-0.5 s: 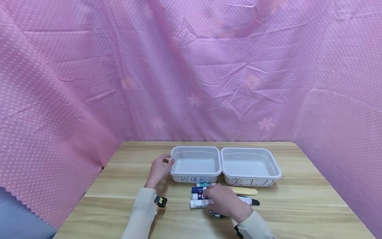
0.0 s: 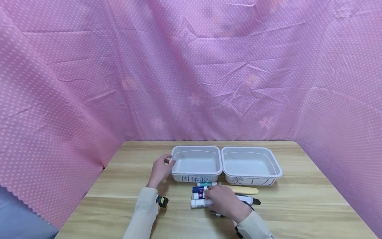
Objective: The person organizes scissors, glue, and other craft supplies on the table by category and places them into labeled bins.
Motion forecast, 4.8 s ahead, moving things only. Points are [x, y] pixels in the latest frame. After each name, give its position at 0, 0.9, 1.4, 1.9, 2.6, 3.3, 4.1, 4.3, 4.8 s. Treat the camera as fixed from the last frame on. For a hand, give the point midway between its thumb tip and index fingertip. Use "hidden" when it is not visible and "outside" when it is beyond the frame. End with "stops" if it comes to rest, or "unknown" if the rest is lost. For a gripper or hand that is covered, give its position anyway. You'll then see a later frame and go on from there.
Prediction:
white glue stick: [204, 203] [202, 204] [202, 205] [200, 198] [201, 185] [200, 173] [205, 165] stops
right hand: [206, 204] [205, 203] [206, 205] [203, 197] [202, 185] [202, 175] [206, 167] stops

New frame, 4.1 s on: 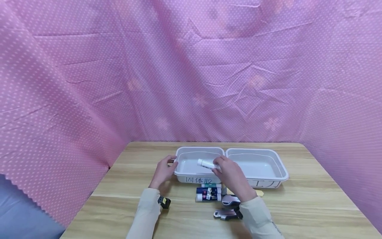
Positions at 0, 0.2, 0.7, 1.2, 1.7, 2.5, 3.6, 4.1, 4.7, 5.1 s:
right hand: [210, 167] [211, 166] [211, 167] [212, 168] [212, 169] [212, 169] [210, 177] [207, 185] [206, 191] [205, 195]

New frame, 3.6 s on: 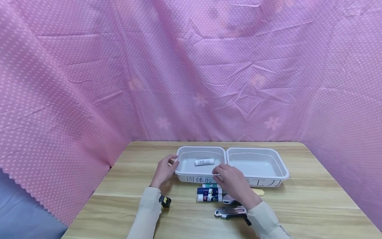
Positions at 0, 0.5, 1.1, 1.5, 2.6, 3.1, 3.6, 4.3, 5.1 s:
navy glue stick with white cap: [209, 198] [209, 198] [209, 198] [209, 198] [208, 198] [208, 199] [209, 200] [207, 199] [208, 190]
right hand: [210, 176] [207, 184] [206, 190] [205, 193] [208, 197] [208, 199] [208, 200] [206, 199] [206, 191]

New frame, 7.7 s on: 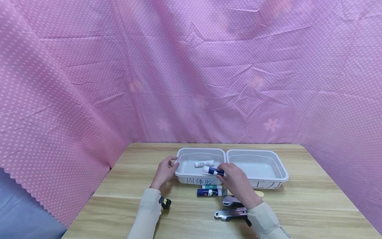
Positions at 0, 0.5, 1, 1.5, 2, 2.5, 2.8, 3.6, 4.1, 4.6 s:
navy glue stick with white cap: [215, 171] [214, 169] [214, 168] [218, 169] [197, 166] stops
right hand: [214, 174] [213, 172] [214, 172] [212, 171] [212, 171] [211, 173] [211, 175] [209, 183] [210, 188] [211, 190]

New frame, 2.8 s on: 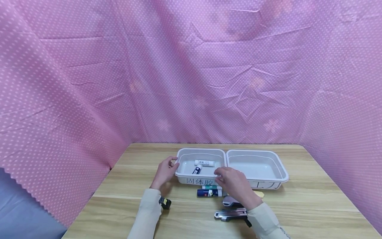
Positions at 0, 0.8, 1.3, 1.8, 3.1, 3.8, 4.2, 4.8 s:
navy glue stick with blue cap: [209, 193] [209, 193] [209, 193] [209, 193] [212, 194] [209, 183] [209, 184] [208, 193]
right hand: [212, 178] [210, 186] [211, 190] [212, 193] [213, 196] [209, 185] [209, 184] [208, 194]

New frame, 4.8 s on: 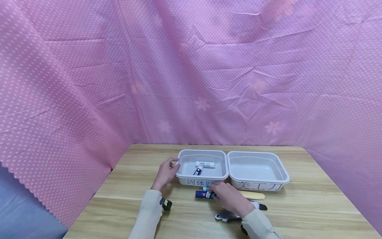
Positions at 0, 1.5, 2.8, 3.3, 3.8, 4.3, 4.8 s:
navy glue stick with blue cap: [208, 195] [205, 186] [214, 172] [217, 171] [219, 173] [210, 175] [210, 175]
right hand: [208, 195] [206, 187] [216, 175] [218, 173] [218, 175] stops

